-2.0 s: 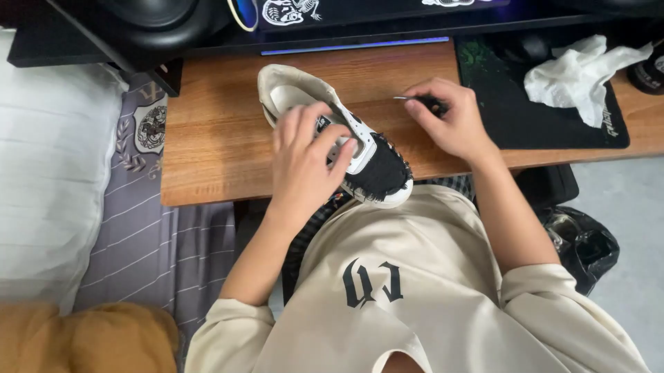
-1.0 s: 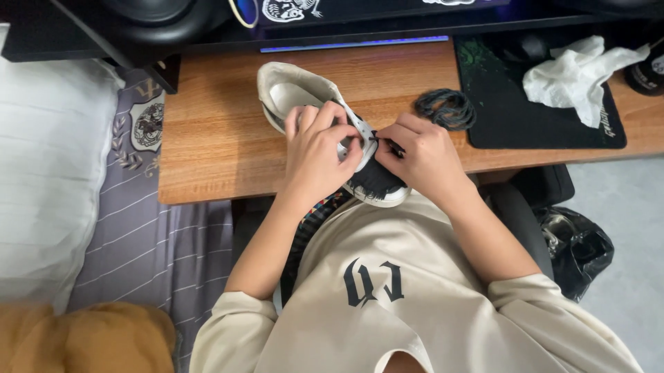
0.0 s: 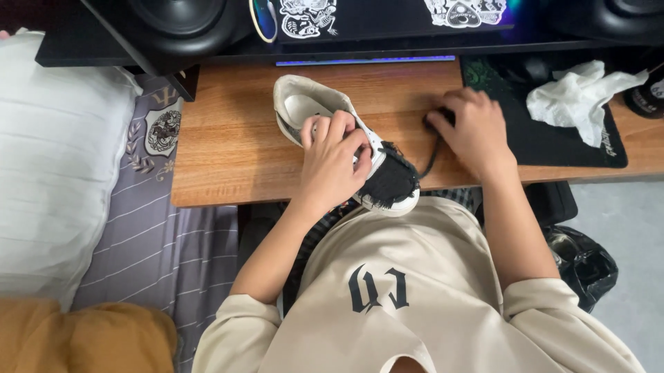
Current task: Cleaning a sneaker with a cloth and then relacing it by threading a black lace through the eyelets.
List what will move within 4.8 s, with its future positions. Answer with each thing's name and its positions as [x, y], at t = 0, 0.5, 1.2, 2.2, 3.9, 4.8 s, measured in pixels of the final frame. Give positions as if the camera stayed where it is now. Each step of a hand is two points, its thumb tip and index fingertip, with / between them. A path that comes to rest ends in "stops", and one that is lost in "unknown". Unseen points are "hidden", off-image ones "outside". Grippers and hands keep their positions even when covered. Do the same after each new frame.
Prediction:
black and white sneaker: [348, 145] [347, 145] [346, 145] [344, 145] [324, 154] [324, 154]
black shoelace: [440, 122] [460, 127] [461, 132] [472, 117] [479, 127] [482, 124]
left hand: [367, 153]/[358, 152] [357, 147]/[357, 147] [357, 149]/[353, 154] [357, 149]/[353, 154] [355, 167]/[349, 167] [353, 173]/[350, 164]
right hand: [431, 116]/[442, 105] [504, 52]/[505, 52] [479, 109]/[485, 100] [466, 81]/[482, 75] [374, 165]/[375, 158] [365, 177]/[364, 172]

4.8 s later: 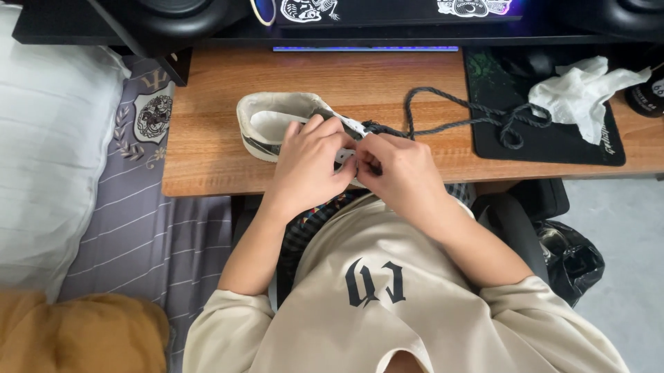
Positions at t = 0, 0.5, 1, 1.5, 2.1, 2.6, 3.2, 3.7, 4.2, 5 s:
black shoelace: [488, 114] [487, 115] [486, 116] [510, 114] [504, 115] [489, 112] [489, 112] [489, 113] [489, 114] [477, 84]
left hand: [354, 162]/[350, 153] [352, 173]/[350, 154] [359, 161]/[345, 155] [362, 161]/[341, 153] [360, 139]/[336, 147] [348, 132]/[334, 136] [344, 129]/[330, 135] [344, 123]/[335, 133] [345, 121]/[338, 133] [340, 117]/[335, 132]
right hand: [366, 166]/[365, 161] [356, 164]/[363, 138] [365, 148]/[359, 152] [363, 152]/[360, 158] [348, 121]/[358, 124] [352, 132]/[354, 109] [350, 127]/[353, 124] [345, 128]/[350, 125] [351, 144]/[359, 92] [496, 49]/[505, 50]

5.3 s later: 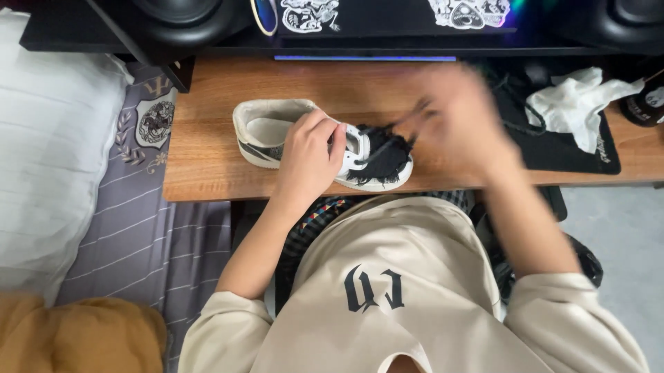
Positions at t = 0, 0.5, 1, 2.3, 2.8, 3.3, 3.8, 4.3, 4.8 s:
black shoelace: [415, 114] [463, 94] [463, 95] [470, 96] [466, 96] [450, 108] [423, 121] [309, 126] [294, 125]
left hand: [342, 123]/[340, 134] [338, 117]/[332, 135] [312, 101]/[316, 120] [347, 117]/[347, 125] [334, 108]/[330, 122] [288, 88]/[293, 105] [215, 71]/[232, 83] [154, 66]/[172, 80] [154, 72]/[173, 82]
right hand: [380, 138]/[381, 104] [336, 178]/[345, 118] [341, 169]/[348, 125] [343, 126]/[345, 133] [325, 144]/[334, 105] [325, 146]/[332, 125] stops

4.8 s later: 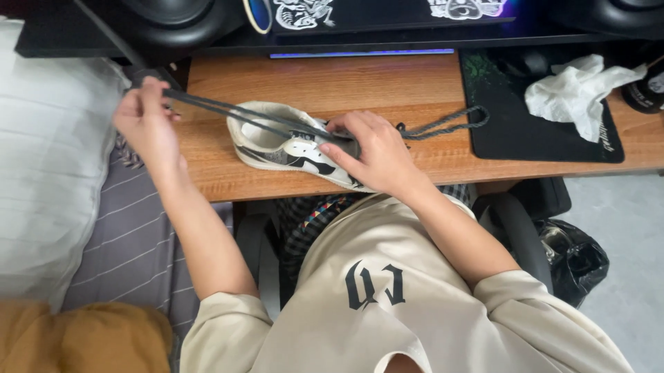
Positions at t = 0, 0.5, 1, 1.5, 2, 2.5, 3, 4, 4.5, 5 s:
black and white sneaker: [316, 148] [318, 147] [319, 146] [323, 150] [333, 157] stops
black shoelace: [296, 126] [307, 129] [322, 128] [319, 133] [294, 134] [287, 131] [325, 137] [318, 137] [306, 143] [271, 134]
left hand: [156, 78]/[174, 88] [196, 78]/[207, 74] [301, 110]/[291, 120] [304, 113]/[281, 142] [243, 103]/[230, 134] [239, 94]/[237, 112] [314, 127]/[303, 137] [312, 126]/[293, 147] [285, 111]/[266, 148] [222, 93]/[208, 137]
right hand: [326, 146]/[334, 131] [326, 146]/[332, 129] [324, 156]/[331, 122] [325, 177]/[335, 127] [339, 187]/[345, 133] [337, 186]/[345, 135] [336, 185]/[344, 134] [335, 186]/[343, 134] [334, 189]/[343, 134] [336, 179]/[343, 133]

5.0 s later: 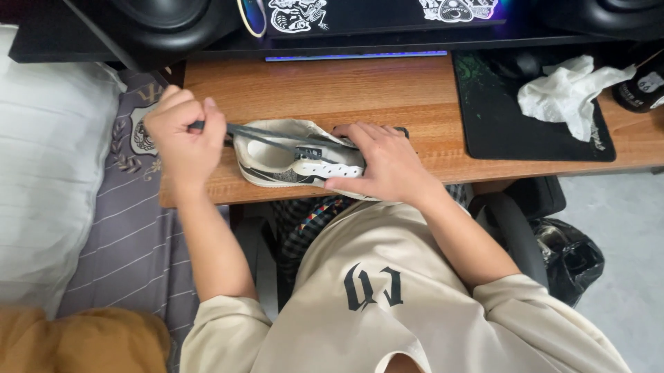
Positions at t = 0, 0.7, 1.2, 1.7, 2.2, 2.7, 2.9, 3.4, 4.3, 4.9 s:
black shoelace: [265, 136] [279, 137] [280, 140] [280, 138] [276, 138] [270, 134] [260, 133] [213, 130] [269, 135] [227, 133]
left hand: [214, 96]/[201, 141] [230, 91]/[208, 134] [233, 93]/[212, 137] [226, 91]/[202, 131] [229, 95]/[205, 136] [223, 108]/[203, 139] [202, 112]/[189, 138] [144, 117]/[133, 139] [245, 110]/[237, 135] [189, 88]/[167, 139]
right hand: [330, 180]/[336, 134] [390, 141]/[391, 138] [422, 155]/[420, 150] [477, 119]/[484, 114] [423, 130]/[435, 132] [331, 191]/[346, 133] [338, 184]/[343, 126] [340, 182]/[344, 135] [351, 195]/[348, 127] [354, 190]/[356, 120]

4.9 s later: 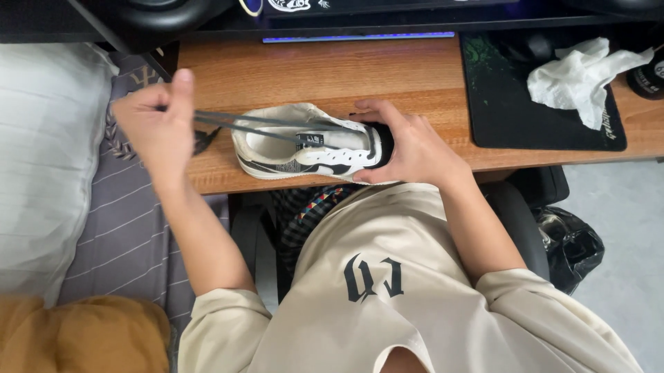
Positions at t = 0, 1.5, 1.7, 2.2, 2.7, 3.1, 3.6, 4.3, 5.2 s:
black and white sneaker: [324, 144] [311, 129] stops
black shoelace: [223, 121] [321, 192] [309, 151] [328, 149] [361, 131] [370, 132] [400, 184] [375, 130] [371, 164]
left hand: [182, 72]/[160, 127] [289, 190]/[294, 188] [260, 176]/[255, 158] [144, 168]/[110, 166] [291, 269]/[285, 246] [346, 166]/[354, 127] [341, 192]/[342, 191] [232, 182]/[229, 162] [236, 104]/[230, 97]
right hand: [356, 181]/[358, 107] [385, 178]/[380, 194] [652, 116]/[611, 118] [510, 35]/[499, 26] [316, 225]/[308, 208] [402, 185]/[391, 182] outside [544, 89]/[536, 86] [440, 148]/[462, 133]

